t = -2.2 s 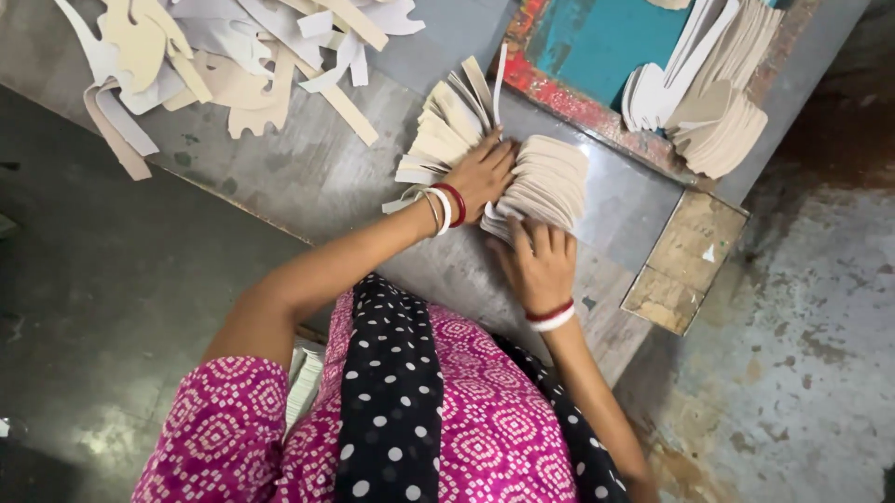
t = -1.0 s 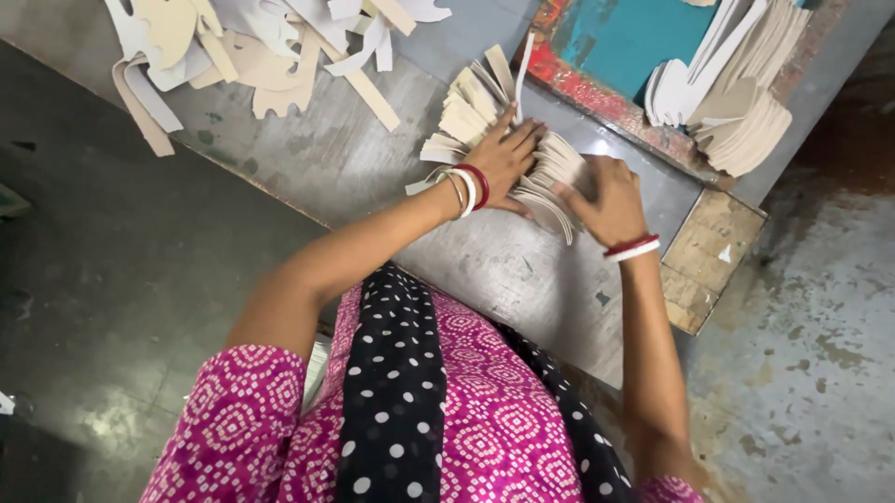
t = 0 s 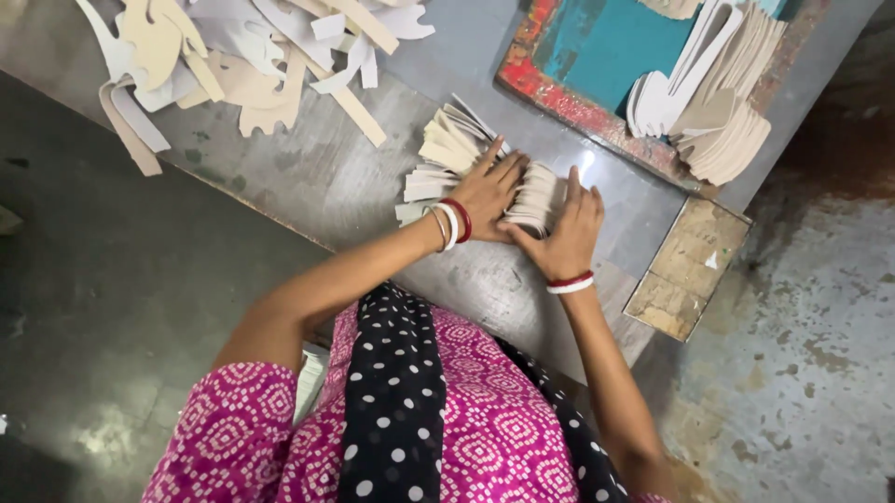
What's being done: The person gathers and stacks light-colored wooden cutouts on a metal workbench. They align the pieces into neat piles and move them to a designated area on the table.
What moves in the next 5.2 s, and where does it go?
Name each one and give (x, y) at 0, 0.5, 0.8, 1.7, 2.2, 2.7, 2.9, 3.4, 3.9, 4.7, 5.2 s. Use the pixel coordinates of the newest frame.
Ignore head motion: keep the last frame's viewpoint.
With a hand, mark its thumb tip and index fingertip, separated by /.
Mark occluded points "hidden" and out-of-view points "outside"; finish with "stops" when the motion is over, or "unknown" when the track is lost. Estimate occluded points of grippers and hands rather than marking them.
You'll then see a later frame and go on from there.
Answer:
fanned stack of beige cutouts: (492, 182) (489, 188) (494, 187) (494, 181) (502, 182) (503, 187) (492, 170) (498, 177) (490, 175) (494, 154) (500, 176)
left hand: (516, 237)/(523, 171) (507, 213)/(524, 160) (495, 240)/(507, 154) (538, 155)/(559, 136) (569, 167)/(569, 145) (553, 190)/(565, 163) (568, 188)/(572, 161) (517, 233)/(527, 140) (509, 229)/(519, 155) (512, 199)/(525, 150) (522, 224)/(533, 152)
right hand: (502, 227)/(570, 171) (515, 229)/(540, 173) (512, 229)/(548, 171) (512, 222)/(548, 173) (522, 227)/(568, 165) (520, 242)/(593, 188) (516, 225)/(587, 180) (528, 222)/(565, 179) (510, 226)/(565, 171) (506, 198)/(547, 153) (525, 217)/(551, 160)

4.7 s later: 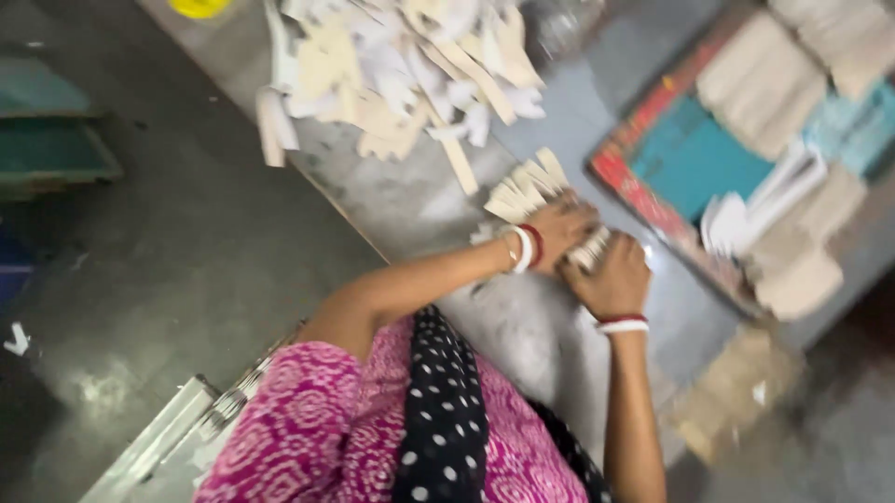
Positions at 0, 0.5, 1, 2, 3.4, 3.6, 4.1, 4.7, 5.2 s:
fanned stack of beige cutouts: (562, 224) (562, 245) (573, 255) (602, 262) (604, 253) stops
left hand: (566, 268)/(590, 229) (570, 294)/(599, 232) (585, 309)/(604, 252) (560, 268)/(603, 225) (581, 287)/(588, 273) (574, 287)/(583, 275) (574, 287)/(581, 277) (577, 294)/(572, 277) (572, 282)/(590, 270)
right hand: (564, 265)/(613, 236) (576, 288)/(616, 243) (592, 301)/(630, 252) (617, 315)/(652, 279) (614, 310)/(662, 278) stops

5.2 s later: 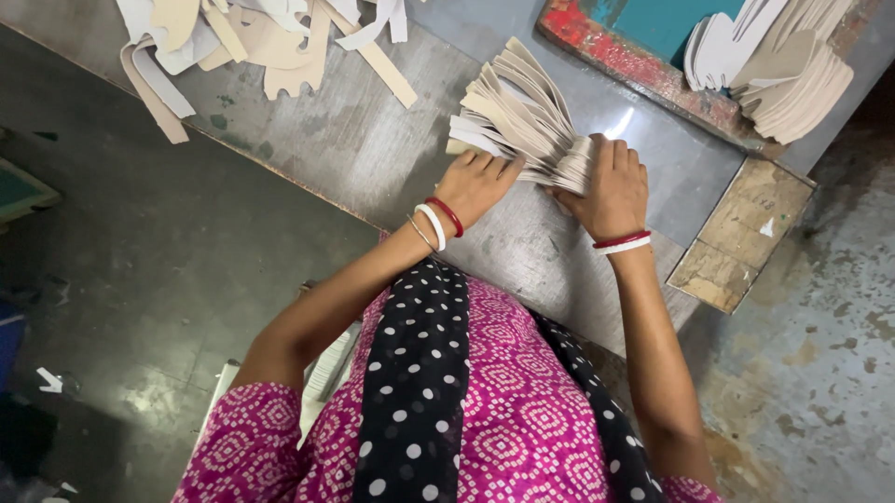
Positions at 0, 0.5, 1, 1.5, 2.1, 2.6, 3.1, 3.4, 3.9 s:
left hand: (500, 180)/(515, 160) (498, 180)/(498, 168) (512, 180)/(522, 161) (518, 176)/(523, 157) (508, 176)/(532, 146) (509, 172)/(515, 150) (513, 160)/(520, 144) (516, 164)/(518, 148) (506, 160)/(534, 127)

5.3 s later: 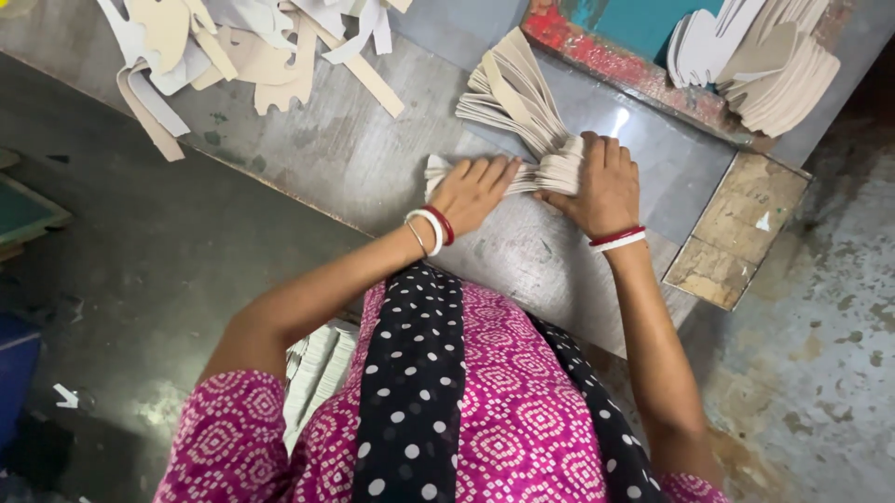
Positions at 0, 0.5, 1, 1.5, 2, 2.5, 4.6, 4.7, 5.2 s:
fanned stack of beige cutouts: (529, 131) (523, 129) (525, 126) (523, 128) (521, 131) (516, 132) (569, 132) (597, 118) (534, 130)
left hand: (497, 189)/(513, 152) (509, 170)/(519, 134) (508, 172)/(519, 112) (507, 172)/(508, 127) (509, 179)/(517, 133) (502, 183)/(495, 135) (560, 179)/(584, 134) (556, 183)/(583, 137) (520, 172)/(529, 120)

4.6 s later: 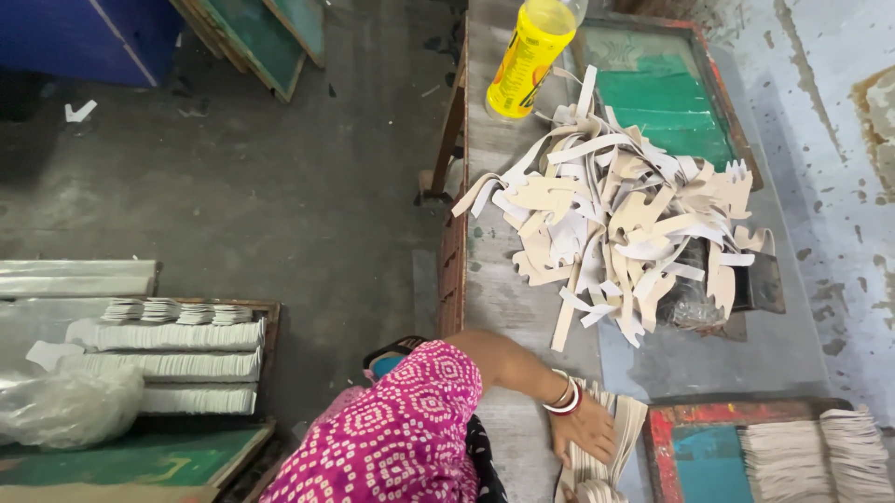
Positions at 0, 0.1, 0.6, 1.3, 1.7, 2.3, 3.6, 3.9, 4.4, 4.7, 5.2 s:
fanned stack of beige cutouts: (598, 450) (593, 455) (592, 427) (598, 432) (604, 434) (588, 421) (581, 426) (588, 427) (590, 423) (622, 438) (748, 477)
left hand: (565, 467)/(605, 461) (560, 467)/(601, 462) (555, 436)/(589, 417) (569, 437)/(596, 413) (575, 438)/(610, 416) (564, 445)/(605, 423) (553, 458)/(599, 442) (560, 456)/(600, 444) (566, 451)/(604, 441) (595, 460)/(630, 454) (697, 453)/(731, 485)

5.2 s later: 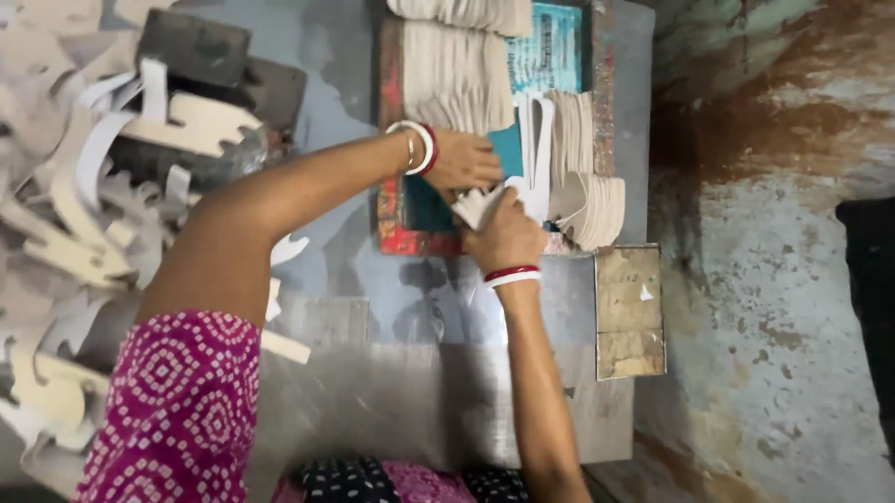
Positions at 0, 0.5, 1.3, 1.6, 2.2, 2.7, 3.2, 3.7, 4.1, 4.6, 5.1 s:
fanned stack of beige cutouts: (468, 168) (453, 192) (503, 176) (503, 172) (505, 157) (514, 156) (508, 167) (510, 165) (505, 161) (509, 160) (516, 166)
left hand: (445, 203)/(480, 181) (425, 208)/(465, 190) (470, 187)/(513, 179) (478, 175)/(517, 167) (476, 168)/(523, 157) (490, 186)/(503, 142) (497, 179)/(496, 150) (504, 180)/(494, 145) (506, 182)/(491, 146) (512, 182)/(492, 145) (518, 187)/(503, 156)
right hand: (455, 219)/(507, 200) (502, 190)/(501, 171) (559, 181)/(563, 171) (569, 179)/(573, 169) (544, 174)/(551, 157) (507, 190)/(518, 168) (550, 149)/(550, 160) (496, 127)/(491, 117) (487, 123)/(487, 118) (490, 93)/(493, 67) (537, 131)/(539, 142)

